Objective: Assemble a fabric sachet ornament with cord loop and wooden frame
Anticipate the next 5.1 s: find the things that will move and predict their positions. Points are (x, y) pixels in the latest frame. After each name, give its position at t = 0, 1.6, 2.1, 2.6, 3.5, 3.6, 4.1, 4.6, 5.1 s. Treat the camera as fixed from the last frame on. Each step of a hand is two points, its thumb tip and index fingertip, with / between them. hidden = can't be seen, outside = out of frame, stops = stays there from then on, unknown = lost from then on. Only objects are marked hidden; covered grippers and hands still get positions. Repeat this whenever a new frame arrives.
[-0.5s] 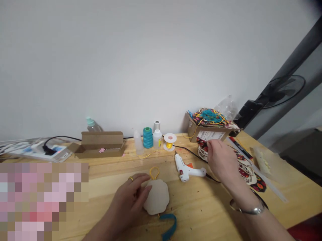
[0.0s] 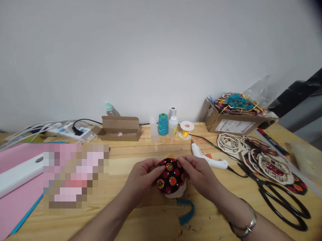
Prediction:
black floral fabric piece: (170, 175) (231, 139) stops
black floral fabric piece: hidden hidden hidden (244, 125) (169, 173) (171, 174) (171, 183) (174, 190) (172, 188)
left hand: (167, 166)/(166, 170) (167, 165)/(171, 172) (167, 165)/(170, 171) (166, 164)/(170, 168) (170, 169)/(169, 174) (171, 171)/(170, 176) (173, 177)/(176, 178) (175, 183)/(179, 189) (173, 181)/(180, 185)
right hand: (177, 160)/(176, 170) (253, 137)/(254, 134) (270, 151)/(269, 157) (261, 126)/(254, 129) (173, 168)/(175, 154) (172, 174)/(176, 154) (174, 172)/(175, 165) (173, 174)/(172, 175) (174, 174)/(175, 178)

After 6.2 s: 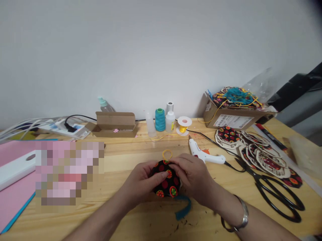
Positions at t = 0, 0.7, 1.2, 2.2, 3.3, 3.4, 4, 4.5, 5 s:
black floral fabric piece: (167, 179) (165, 180) (166, 180) (157, 162) (161, 183) (161, 184) (164, 183) stops
left hand: (170, 173)/(173, 169) (167, 174)/(175, 168) (167, 174)/(175, 170) (158, 158)/(160, 153) (168, 172)/(171, 175) (169, 173)/(171, 176) (171, 175)/(174, 179) (170, 172)/(174, 173) (170, 175)/(170, 186)
right hand: (174, 164)/(168, 165) (176, 163)/(170, 164) (177, 162)/(173, 166) (170, 164)/(169, 164) (171, 169)/(168, 170) (172, 169)/(167, 171) (174, 170)/(172, 174) (172, 168)/(168, 168) (173, 173)/(169, 175)

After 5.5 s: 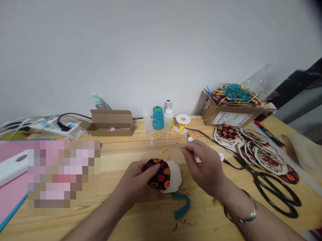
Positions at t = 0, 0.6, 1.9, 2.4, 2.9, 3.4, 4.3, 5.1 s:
black floral fabric piece: (157, 174) (156, 172) (160, 177) (157, 176) (159, 177) (161, 177) (151, 166) (157, 176)
left hand: (164, 164)/(167, 166) (161, 161)/(165, 163) (168, 170)/(169, 179) (166, 167)/(166, 171) (167, 169)/(168, 173) (167, 172)/(170, 180) (154, 153)/(159, 157) (167, 169)/(166, 169)
right hand: (186, 150)/(182, 153) (170, 166)/(169, 165) (172, 167)/(172, 172) (172, 167)/(167, 167) (171, 167)/(166, 167) (172, 169)/(169, 173) (175, 224)/outside (171, 171)/(169, 181)

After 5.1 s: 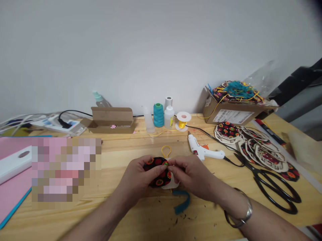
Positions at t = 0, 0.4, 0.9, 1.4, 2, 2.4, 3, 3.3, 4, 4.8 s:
black floral fabric piece: (157, 172) (157, 172) (158, 171) (158, 172) (158, 170) (159, 172) (159, 175) (160, 177) (153, 166) (164, 181)
left hand: (168, 166)/(166, 165) (169, 168)/(166, 167) (167, 165)/(167, 169) (166, 164)/(168, 167) (167, 165)/(167, 167) (167, 167)/(168, 170) (166, 168)/(169, 168) (165, 169)/(170, 168) (158, 156)/(161, 156) (168, 170)/(177, 170)
right hand: (171, 168)/(170, 177) (172, 166)/(172, 177) (172, 166)/(171, 176) (171, 165)/(170, 174) (171, 165)/(167, 170) (172, 168)/(168, 174) (172, 169)/(175, 177) (171, 170)/(169, 177) outside (172, 166)/(165, 164)

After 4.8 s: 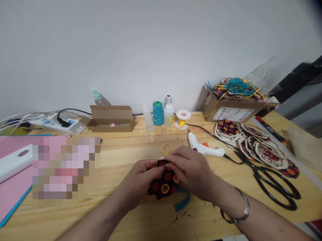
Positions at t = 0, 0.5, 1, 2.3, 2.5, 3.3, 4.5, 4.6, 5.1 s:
black floral fabric piece: (163, 179) (163, 179) (159, 169) (169, 182) (167, 172) (170, 172) (170, 181) stops
left hand: (168, 168)/(176, 168) (168, 167)/(175, 166) (161, 154)/(167, 157) (172, 173)/(177, 174) (165, 160)/(171, 161) (167, 163)/(174, 160) (170, 168)/(180, 165) (171, 169)/(180, 165) (170, 168)/(180, 162)
right hand: (171, 164)/(165, 162) (171, 164)/(167, 162) (166, 196)/(179, 205) (171, 158)/(176, 168) (173, 156)/(174, 161) (188, 151)/(182, 151) (174, 162)/(170, 167) (174, 161)/(170, 166) (175, 158)/(172, 165)

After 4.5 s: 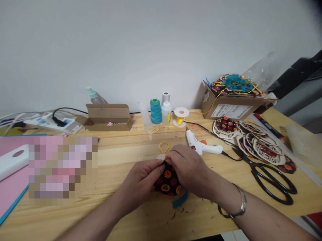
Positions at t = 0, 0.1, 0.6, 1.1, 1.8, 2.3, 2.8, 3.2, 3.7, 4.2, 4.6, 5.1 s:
black floral fabric piece: (168, 179) (168, 179) (168, 177) (165, 167) (157, 154) (163, 160) (157, 163) (160, 176) (156, 171) (157, 172) stops
left hand: (168, 166)/(177, 163) (168, 167)/(178, 163) (167, 166)/(177, 160) (161, 157)/(168, 153) (151, 147)/(158, 142) (158, 157)/(165, 152) (158, 159)/(160, 152) (168, 165)/(169, 164) (162, 158)/(163, 160) (163, 160)/(165, 162) (162, 160)/(166, 162) (164, 163)/(170, 163)
right hand: (172, 159)/(168, 165) (172, 159)/(168, 164) (172, 156)/(170, 163) (179, 147)/(178, 154) (159, 185)/(174, 194) (171, 151)/(169, 155) (168, 158)/(168, 161) (169, 162)/(165, 164) (170, 153)/(169, 158) (166, 161)/(168, 162) (167, 161)/(164, 160) (169, 159)/(164, 161)

